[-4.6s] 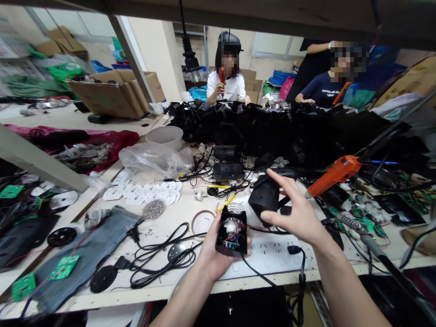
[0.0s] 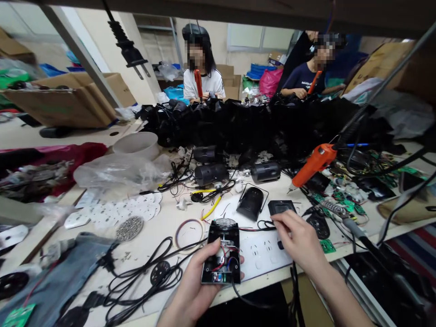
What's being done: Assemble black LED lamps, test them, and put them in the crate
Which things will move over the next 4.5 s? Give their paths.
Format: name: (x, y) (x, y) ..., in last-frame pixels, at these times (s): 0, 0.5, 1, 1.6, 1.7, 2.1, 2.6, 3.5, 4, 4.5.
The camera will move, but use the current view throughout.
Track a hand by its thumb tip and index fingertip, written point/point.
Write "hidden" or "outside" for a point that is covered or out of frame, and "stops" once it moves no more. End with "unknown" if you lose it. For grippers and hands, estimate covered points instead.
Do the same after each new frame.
black lamp body with wiring and power cord: (222, 254) (223, 263) (223, 269) (237, 305) (239, 307) (233, 301) (222, 275) (230, 270) (233, 269) (234, 272)
crumpled white tissue: hidden hidden hidden hidden hidden (210, 243) (241, 208) (243, 251) (240, 242) (241, 243)
left hand: (223, 239)/(227, 243) (225, 258)/(231, 249) (225, 257)/(229, 259) (237, 299)/(240, 256) (238, 300)/(240, 257) (234, 287)/(235, 255) (223, 260)/(229, 259) (234, 260)/(234, 245) (239, 258)/(232, 233) (242, 260)/(231, 231)
right hand: (278, 221)/(271, 222) (260, 226)/(252, 229) (278, 210)/(275, 214) (231, 215)/(224, 222) (225, 228)/(218, 232) (219, 240)/(205, 246) (239, 200)/(238, 199) (253, 236)/(232, 229) (238, 240)/(232, 233) (241, 243)/(235, 236)

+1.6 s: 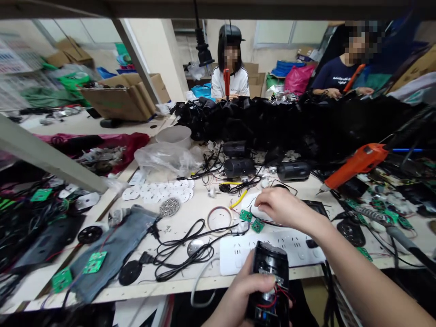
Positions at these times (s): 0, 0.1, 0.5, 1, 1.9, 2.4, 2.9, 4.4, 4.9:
black lamp body with wiring and power cord: (270, 283) (272, 285) (265, 280) (255, 256) (262, 253) (264, 253) (265, 255) (265, 251) (263, 250)
crumpled white tissue: hidden hidden (239, 228) (275, 198) (277, 237) (272, 229) (274, 230) (266, 221) (269, 222)
left hand: (274, 276)/(269, 244) (274, 277)/(269, 245) (269, 267)/(264, 242) (256, 242)/(260, 244) (268, 244)/(264, 233) (273, 243)/(261, 222) (275, 245)/(259, 220) (277, 244)/(263, 220) (273, 242)/(256, 221)
right hand: (261, 205)/(254, 211) (254, 217)/(247, 219) (248, 227)/(236, 230) (275, 190)/(272, 189) (286, 226)/(266, 216) (270, 227)/(264, 220) (274, 230)/(267, 223) (280, 226)/(268, 226) (280, 225)/(267, 221)

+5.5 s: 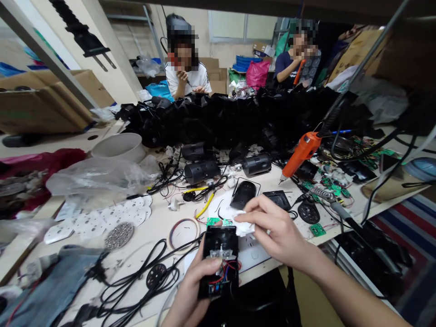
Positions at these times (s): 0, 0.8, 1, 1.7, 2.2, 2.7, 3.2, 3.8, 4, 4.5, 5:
black lamp body with wiring and power cord: (219, 262) (223, 257) (224, 257) (223, 255) (224, 257) (222, 256) (225, 259) (220, 257) (220, 258) (224, 257) (228, 249)
crumpled white tissue: (244, 227) (237, 237) (224, 240) (243, 244) (245, 248) (250, 250) (247, 252) (263, 243) (281, 225) (306, 223) (306, 223)
left hand: (222, 256)/(220, 231) (228, 254)/(216, 222) (229, 254)/(217, 220) (230, 249)/(217, 221) (233, 252)/(219, 222) (229, 251)/(217, 222) (235, 258)/(222, 223) (225, 254)/(211, 221) (224, 261)/(212, 222) (225, 273)/(222, 226) (226, 233)/(232, 233)
right hand: (252, 224)/(234, 224) (253, 234)/(237, 232) (240, 241)/(221, 239) (243, 241)/(233, 242) (244, 241)/(239, 248) (248, 245)/(243, 250) (244, 245)/(241, 252) (258, 237)/(255, 243) (277, 218)/(274, 224) (254, 238)/(254, 232) (250, 233)/(245, 236)

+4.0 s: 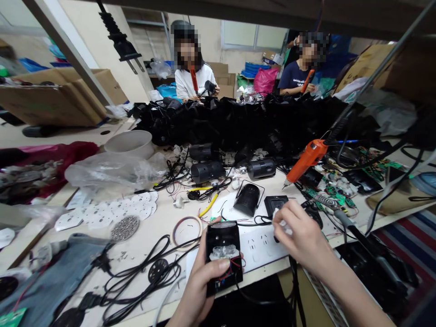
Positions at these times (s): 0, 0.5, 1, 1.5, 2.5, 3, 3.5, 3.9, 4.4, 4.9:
black lamp body with wiring and power cord: (223, 256) (227, 256) (231, 248) (235, 249) (238, 249) (234, 245) (230, 241) (217, 235) (217, 246) (218, 247)
crumpled white tissue: (286, 227) (310, 226) stops
left hand: (228, 259)/(216, 221) (229, 271)/(225, 226) (229, 233)/(235, 234) (228, 221)/(243, 232) (236, 221)/(247, 229) unknown
right hand: (280, 222)/(278, 227) (258, 239)/(257, 233) (253, 234)/(248, 237) (250, 228)/(244, 232) (247, 230)/(249, 238) (249, 236)/(258, 249) (254, 221)/(248, 225) (305, 250)/(290, 239) (259, 203)/(257, 193) (247, 214)/(244, 184)

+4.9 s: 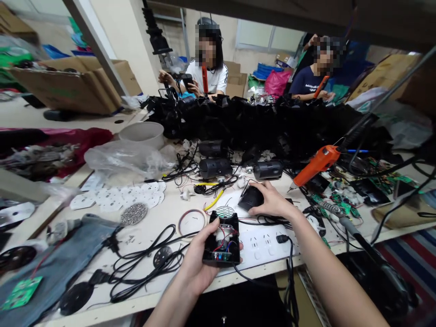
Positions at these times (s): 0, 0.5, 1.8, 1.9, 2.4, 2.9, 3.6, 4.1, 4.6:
black lamp body with wiring and power cord: (222, 240) (226, 238) (228, 234) (229, 233) (232, 226) (232, 227) (237, 217) (256, 236) (251, 227)
curved black lamp cover with bracket: (251, 198) (251, 208) (233, 225) (234, 225) (238, 218) (239, 219) (239, 208) (264, 230) (254, 222)
left hand: (221, 219)/(229, 224) (217, 210)/(236, 219) (219, 207)/(240, 218) (221, 206)/(241, 216) (226, 201)/(244, 210) (226, 199)/(246, 211) (242, 205)/(243, 202) (258, 249)/(253, 208) (257, 248)/(249, 213)
right hand: (251, 213)/(250, 184) (256, 232)/(250, 186) (240, 250)/(227, 205) (241, 246)/(229, 204) (243, 241)/(233, 200) (245, 240)/(234, 200) (250, 212)/(248, 173) (258, 247)/(258, 200) (252, 236)/(256, 196)

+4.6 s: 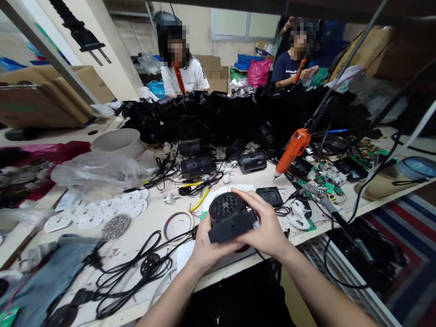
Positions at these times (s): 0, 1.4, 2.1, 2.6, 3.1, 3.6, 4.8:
black lamp body with wiring and power cord: (230, 222) (224, 203) (214, 261) (225, 256) (238, 309) (284, 300) (277, 286)
curved black lamp cover with bracket: (230, 216) (227, 195) (217, 245) (227, 242) (242, 291) (286, 288) (280, 278)
left hand: (239, 241)/(229, 207) (222, 192)/(225, 190) (211, 239)/(221, 237) (220, 228)/(239, 239) (243, 270)/(256, 294) (284, 273)/(295, 295) (277, 268)/(283, 284)
right hand: (230, 231)/(231, 190) (261, 195)/(255, 179) (282, 235)/(276, 232) (275, 235)/(276, 246) (293, 245)/(287, 247) (304, 308)/(302, 318) (301, 273)/(296, 280)

